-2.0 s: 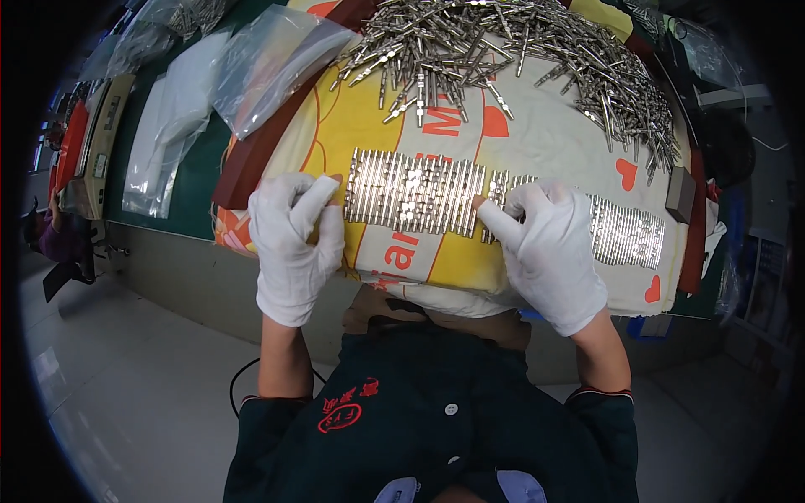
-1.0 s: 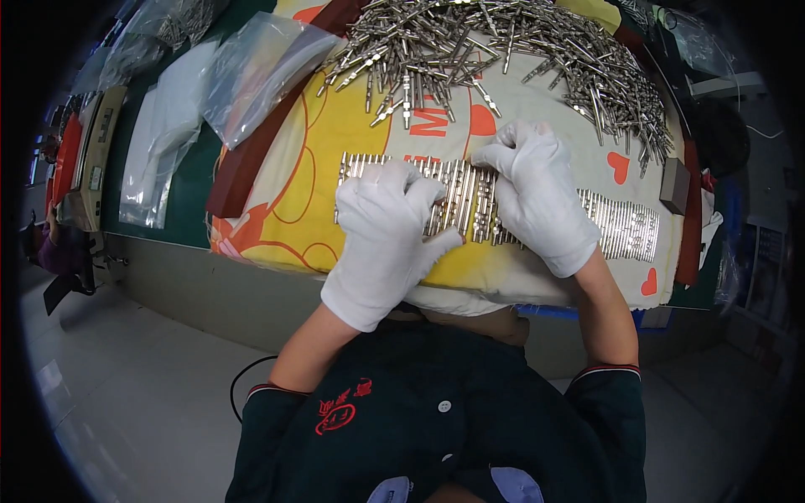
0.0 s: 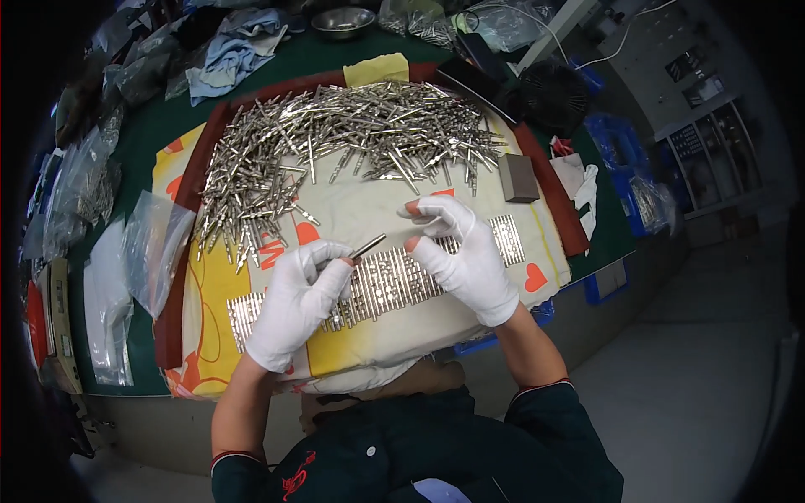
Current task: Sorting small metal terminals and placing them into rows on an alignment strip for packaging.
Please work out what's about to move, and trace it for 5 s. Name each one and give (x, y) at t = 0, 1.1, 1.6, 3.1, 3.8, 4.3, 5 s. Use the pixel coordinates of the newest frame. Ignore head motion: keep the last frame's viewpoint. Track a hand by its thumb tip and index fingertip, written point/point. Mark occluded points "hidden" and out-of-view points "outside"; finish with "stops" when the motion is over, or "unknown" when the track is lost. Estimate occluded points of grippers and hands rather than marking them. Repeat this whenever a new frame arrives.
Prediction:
single silver metal terminal pin: (366, 248) (380, 233) (386, 246) (352, 215) (385, 278) (318, 320) (331, 295)
dark gray sanding block: (518, 177) (415, 231) (412, 196) (522, 174) (493, 218) (498, 204) (509, 172)
left hand: (343, 262)/(351, 266) (355, 240)/(365, 249) (355, 249)/(365, 253) (333, 223)/(348, 235) (370, 280)/(387, 294) (309, 326)/(323, 338) (324, 309)/(315, 288)
right hand: (411, 234)/(417, 213) (437, 257)/(401, 195) (425, 237)/(395, 183) (530, 196)/(526, 148) (387, 255)/(384, 232) (515, 214)/(515, 175) (406, 283)/(400, 241)

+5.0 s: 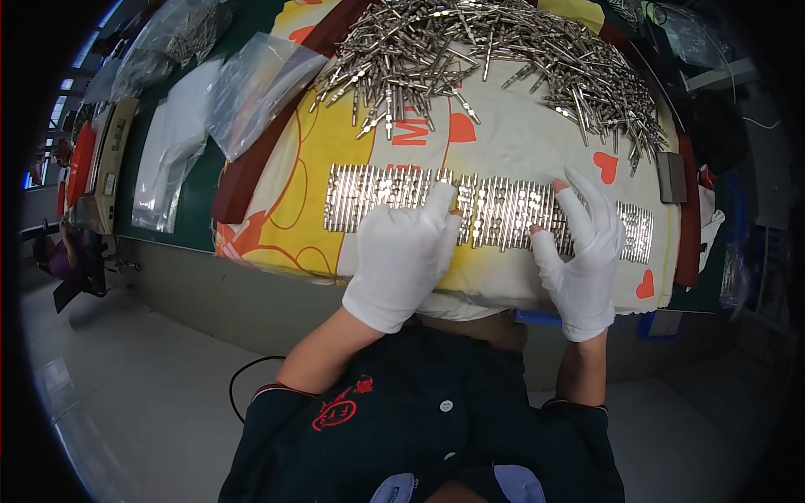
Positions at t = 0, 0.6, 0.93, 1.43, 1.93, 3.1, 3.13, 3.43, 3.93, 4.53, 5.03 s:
bunch of silver metal terminal pins: (409, 204) (409, 204) (408, 205) (406, 202) (405, 201) (391, 196) (391, 196) (396, 197) (393, 198) stops
left hand: (441, 221)/(443, 195) (340, 218)/(328, 205) (328, 209)/(318, 197) (326, 206)/(322, 195) (327, 200)/(323, 195) (343, 195)/(337, 178) (347, 195)/(338, 178) (354, 195)/(339, 179) (354, 207)/(337, 179) (357, 211)/(341, 184) (364, 212)/(341, 181)
right hand: (538, 232)/(557, 187) (491, 260)/(486, 220) (497, 238)/(486, 218) (508, 212)/(495, 198) (506, 204)/(495, 190) (436, 198)/(428, 187) (437, 198)/(428, 186) (429, 158)/(417, 149) (415, 171)/(394, 155) (435, 307)/(424, 204) (429, 314)/(417, 205)

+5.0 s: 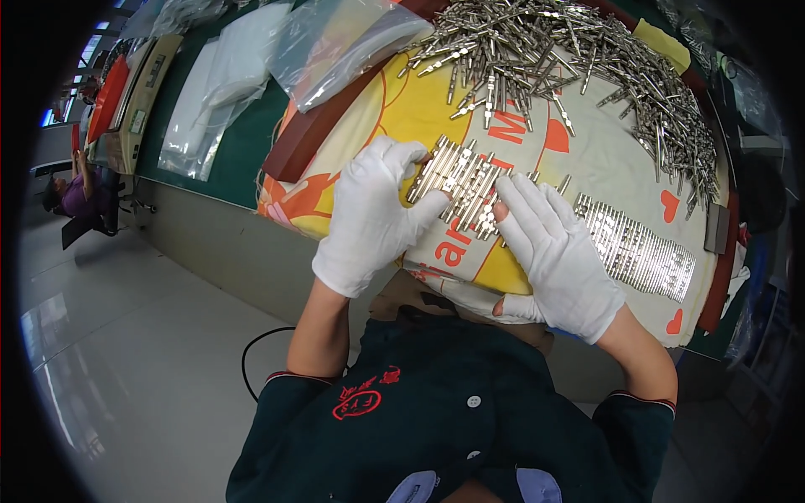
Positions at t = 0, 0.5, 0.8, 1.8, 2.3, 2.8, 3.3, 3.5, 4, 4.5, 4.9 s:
bunch of silver metal terminal pins: (465, 187) (464, 187) (461, 187) (488, 199) (489, 200) (495, 201) (493, 202) (488, 200) (482, 189) (479, 149) (484, 140)
left hand: (438, 196)/(419, 159) (431, 198)/(420, 158) (425, 192)/(417, 160) (406, 182)/(406, 156) (407, 181)/(406, 157) unknown
right hand: (487, 315)/(496, 202) (487, 317)/(499, 203) (479, 311)/(492, 200) (609, 247)/(605, 228) (582, 256)/(575, 239) (576, 224)/(563, 189) (568, 238)/(566, 195) (569, 257)/(554, 217) (541, 233)/(546, 230) (482, 199)/(490, 196) (513, 123)/(493, 107)

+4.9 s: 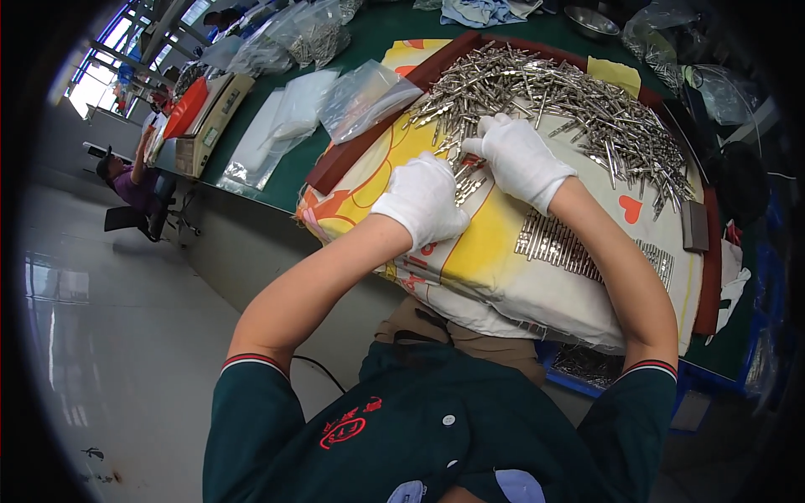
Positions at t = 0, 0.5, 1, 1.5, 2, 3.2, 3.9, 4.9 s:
bunch of silver metal terminal pins: (463, 176) (461, 178) (452, 164) (394, 150) (486, 174) hidden (483, 185) (492, 198)
left hand: (456, 208)/(426, 181) (447, 204)/(437, 173) (432, 190)/(427, 178) (402, 150)/(400, 151) (508, 197)/(509, 153) (501, 200)/(500, 164) (500, 213)/(507, 191) (482, 229)/(503, 146)
right hand: (484, 162)/(469, 151) (466, 171)/(469, 170) (486, 158)/(468, 146) (495, 150)/(483, 138) (462, 201)/(479, 122) (441, 212)/(445, 162) (460, 208)/(473, 137) (464, 219)/(483, 184)

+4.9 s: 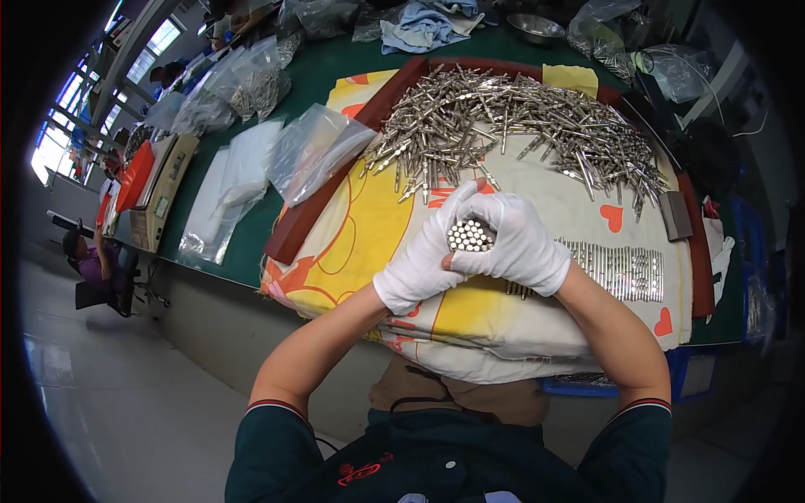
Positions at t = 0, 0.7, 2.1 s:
bunch of silver metal terminal pins: (469, 236) (463, 236) (486, 226)
left hand: (463, 271)/(471, 177) (475, 258)/(455, 169) (502, 283)/(507, 238)
right hand: (443, 266)/(457, 223) (423, 252)/(454, 220) (464, 220)/(469, 217)

